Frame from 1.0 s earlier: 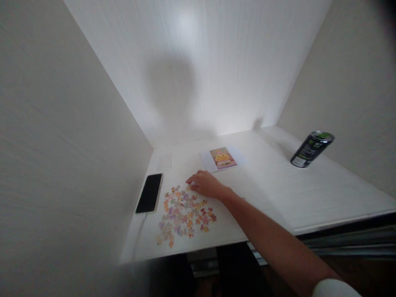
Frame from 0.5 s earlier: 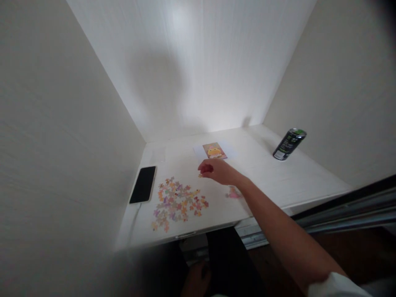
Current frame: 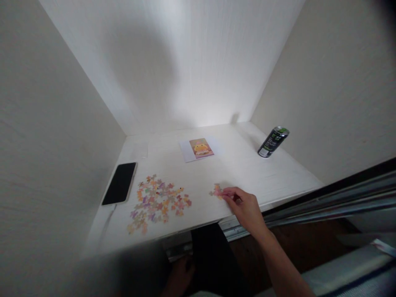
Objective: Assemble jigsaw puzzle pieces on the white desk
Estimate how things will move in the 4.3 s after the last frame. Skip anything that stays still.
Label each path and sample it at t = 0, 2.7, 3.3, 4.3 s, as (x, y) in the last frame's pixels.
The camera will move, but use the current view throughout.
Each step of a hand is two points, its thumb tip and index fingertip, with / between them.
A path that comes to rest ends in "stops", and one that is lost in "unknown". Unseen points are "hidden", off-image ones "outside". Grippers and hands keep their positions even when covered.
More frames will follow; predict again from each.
small peach jigsaw piece: hidden (171, 197) (173, 192) (228, 201)
right hand: (223, 196)/(221, 194) (177, 202)/(172, 195) (177, 195)/(173, 187) (229, 203)/(225, 202)

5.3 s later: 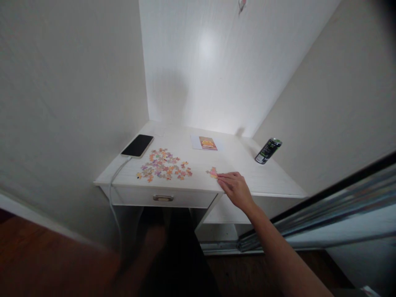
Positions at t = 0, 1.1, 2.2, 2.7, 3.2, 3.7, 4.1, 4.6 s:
small yellow-orange jigsaw piece: hidden (161, 155) (183, 153) (210, 174) hidden hidden hidden hidden
right hand: (220, 184)/(216, 181) (167, 158)/(163, 158) (186, 154)/(184, 154) (212, 173)/(211, 174) (209, 178)/(208, 174) (210, 178)/(209, 176) stops

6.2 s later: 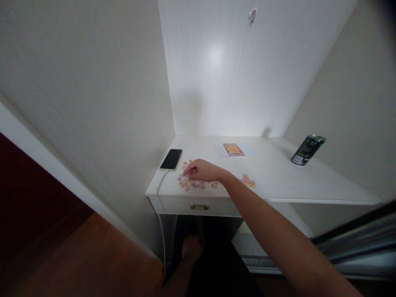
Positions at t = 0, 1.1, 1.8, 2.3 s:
yellow jigsaw piece with black spot: (185, 177) (251, 184) stops
right hand: (191, 177)/(185, 177) (255, 186)/(252, 184) (256, 187)/(252, 187) (256, 187)/(253, 187)

